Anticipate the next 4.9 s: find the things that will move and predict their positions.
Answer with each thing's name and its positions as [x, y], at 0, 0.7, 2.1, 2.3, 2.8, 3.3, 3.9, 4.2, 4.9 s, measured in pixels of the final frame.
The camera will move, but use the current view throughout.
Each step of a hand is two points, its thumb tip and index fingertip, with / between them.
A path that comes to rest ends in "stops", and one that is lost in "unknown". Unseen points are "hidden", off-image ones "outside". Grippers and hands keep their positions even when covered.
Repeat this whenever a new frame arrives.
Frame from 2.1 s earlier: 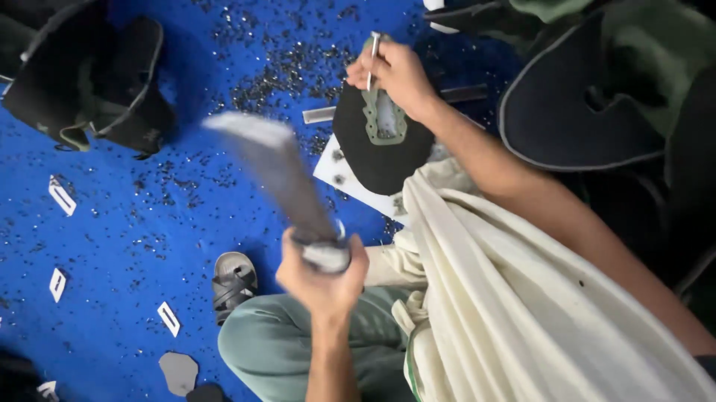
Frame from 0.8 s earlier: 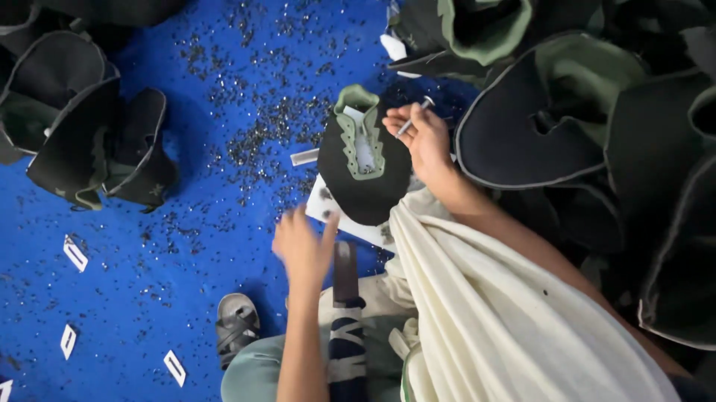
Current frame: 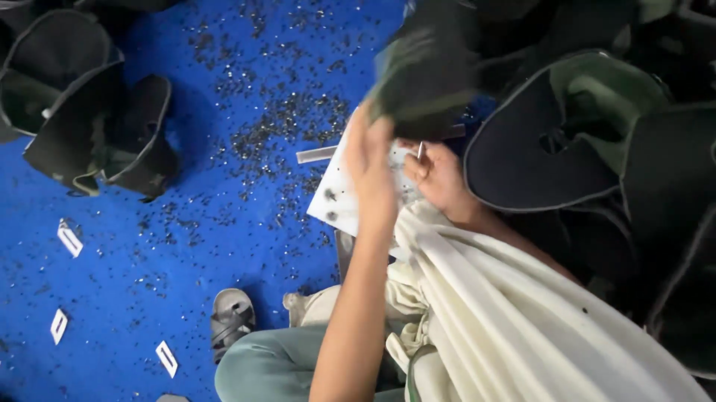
flat metal bar with cloth-wrapped handle: [345, 255] [345, 255] [326, 307] outside [275, 277] [337, 234] [295, 225] [336, 255] [351, 193]
small metal hole punch: [421, 151] [384, 71] [377, 155] [377, 171] [381, 135] [385, 122] [380, 103] [370, 138] [378, 113]
black shoe upper with green trim: [427, 73] [341, 104] [365, 171] stops
left hand: [391, 127]/[387, 101] [307, 140]/[310, 117] [360, 350]/[304, 295] [351, 359]/[264, 346] [353, 311]/[319, 305] [365, 273]/[340, 269] [352, 275]/[325, 273] [361, 259]/[342, 258] [371, 246]/[347, 233]
right hand: [428, 132]/[413, 143] [391, 94]/[358, 65] [370, 168]/[368, 163] [372, 176]/[361, 167] [377, 134]/[374, 138] [376, 131]/[369, 135] [372, 107]/[369, 111] [363, 136]/[361, 129] [371, 123]/[362, 116]

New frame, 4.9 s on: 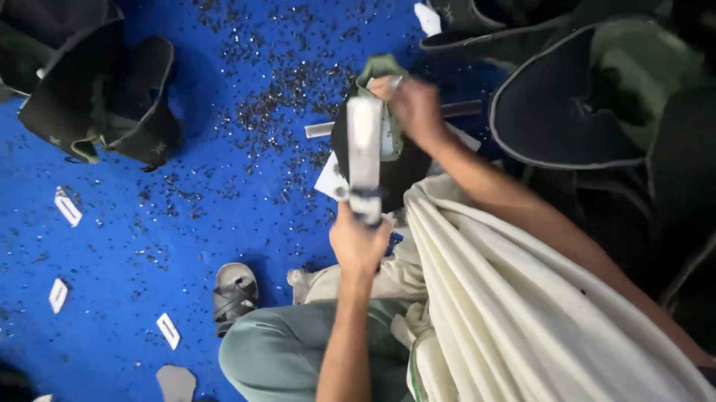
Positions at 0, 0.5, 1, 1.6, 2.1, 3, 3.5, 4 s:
flat metal bar with cloth-wrapped handle: [364, 168] [289, 380] [277, 230] [234, 300] [267, 226] [358, 174] [336, 366] [336, 366]
small metal hole punch: [396, 84] [365, 125] [367, 113] [364, 102] [370, 85] [374, 89] [445, 109] [442, 75]
left hand: [383, 221]/[358, 207] [296, 356]/[285, 336] [357, 270]/[324, 267] [355, 269]/[313, 266] [352, 250]/[315, 247] [372, 225]/[348, 215] [361, 141]/[326, 137] [516, 103]/[473, 64]
right hand: [387, 95]/[379, 86] [358, 136]/[353, 136] [361, 118]/[356, 122] [357, 100]/[354, 104] [363, 85]/[357, 92] [370, 101]/[359, 91] [453, 95]/[437, 99] [462, 87]/[442, 90]

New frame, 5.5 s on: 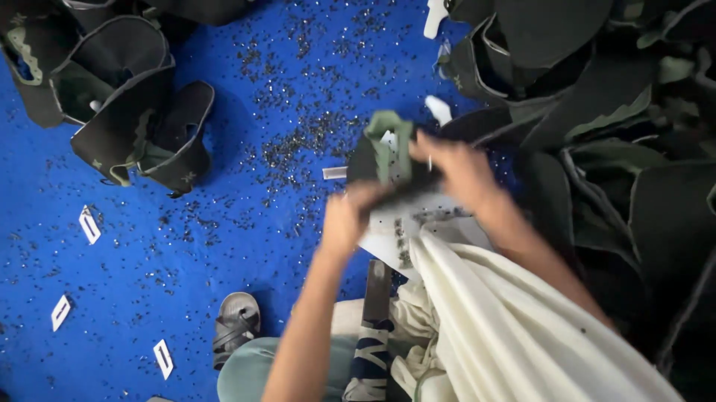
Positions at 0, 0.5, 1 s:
small metal hole punch: [430, 162] [435, 227] [473, 191]
black shoe upper with green trim: [392, 162] [389, 186] [393, 203]
left hand: [368, 207]/[388, 185] [407, 282]/[403, 243] [370, 237]/[336, 213]
right hand: [443, 173]/[414, 146] [437, 230]/[414, 208] [470, 195]/[469, 183]

